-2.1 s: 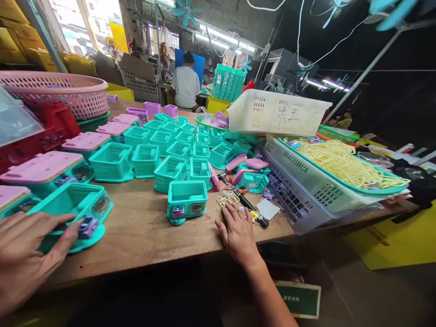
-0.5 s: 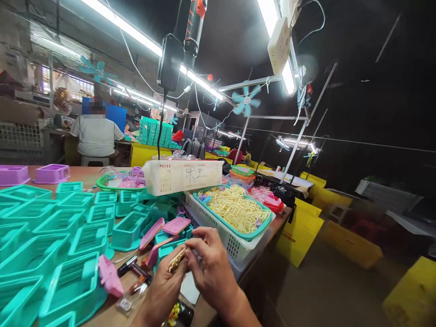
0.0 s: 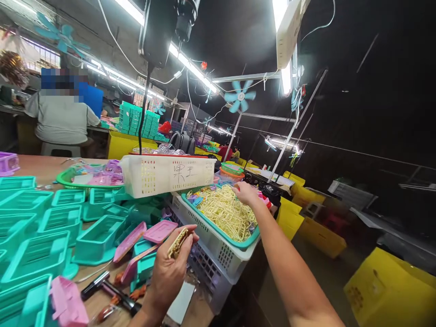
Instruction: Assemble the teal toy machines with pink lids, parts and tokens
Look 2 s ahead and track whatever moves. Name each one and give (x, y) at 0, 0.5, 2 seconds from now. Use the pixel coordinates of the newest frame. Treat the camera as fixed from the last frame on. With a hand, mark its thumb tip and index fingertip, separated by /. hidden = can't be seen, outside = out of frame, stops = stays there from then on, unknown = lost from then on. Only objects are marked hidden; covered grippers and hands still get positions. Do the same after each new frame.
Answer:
pale yellow plastic parts frame: (178, 243) (171, 238) (167, 231)
left hand: (192, 237)/(194, 229) (185, 230)/(188, 222) (181, 225)/(183, 220)
right hand: (232, 188)/(232, 187) (214, 210)/(215, 211) (212, 205)/(217, 203)

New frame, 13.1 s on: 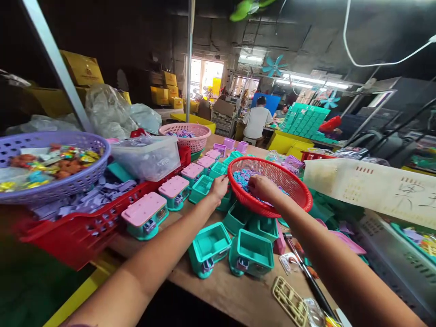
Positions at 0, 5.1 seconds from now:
left hand: (231, 176)/(233, 178) (207, 208)/(209, 202)
right hand: (250, 186)/(248, 187) (312, 231)/(299, 218)

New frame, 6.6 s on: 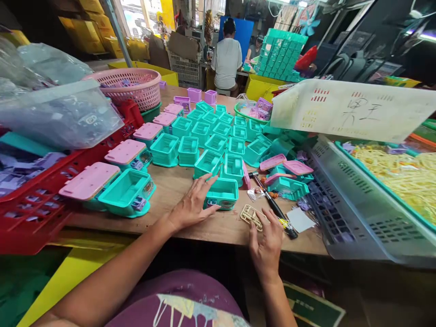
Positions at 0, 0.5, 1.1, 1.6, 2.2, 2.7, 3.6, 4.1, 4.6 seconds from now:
teal toy machine body: (128, 193) (143, 190) (178, 194) hidden hidden hidden hidden hidden hidden
pale yellow plastic parts frame: (251, 216) (250, 215) (248, 234) (289, 195) (331, 191) (400, 130) hidden hidden (387, 109)
white rectangular basket with handwriting: (351, 111) (351, 111) (351, 111) (351, 111) (351, 111) (351, 111) (382, 118) (372, 126) (376, 119)
left hand: (223, 208)/(225, 178) (160, 194)/(161, 187) unknown
right hand: (256, 227)/(259, 214) (249, 230)/(253, 214) (255, 249)/(255, 237) (332, 212)/(328, 198) outside outside (387, 138)/(410, 122) (404, 93)/(407, 96) outside

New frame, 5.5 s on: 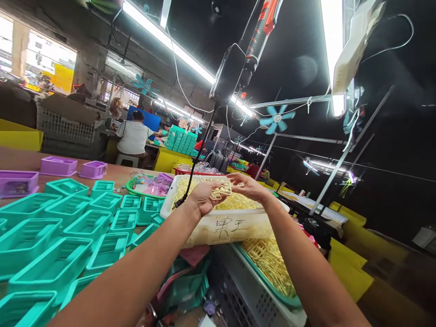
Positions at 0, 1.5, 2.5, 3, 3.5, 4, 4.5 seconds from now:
pale yellow plastic parts frame: (219, 191) (221, 200) (213, 193) (220, 202) (214, 231) (211, 233) (229, 236)
white rectangular basket with handwriting: (225, 213) (215, 208) (218, 194) stops
left hand: (221, 186)/(225, 182) (221, 202)/(226, 181) (206, 194)/(217, 183) (223, 209)/(224, 191) (222, 217)/(223, 222) (216, 221)/(219, 227) (234, 227)/(238, 232)
right hand: (230, 191)/(228, 180) (235, 223)/(245, 213) (239, 222)/(240, 213) (256, 218)/(259, 220) (254, 217)/(252, 218) (244, 219)/(239, 219) (298, 252)/(293, 250)

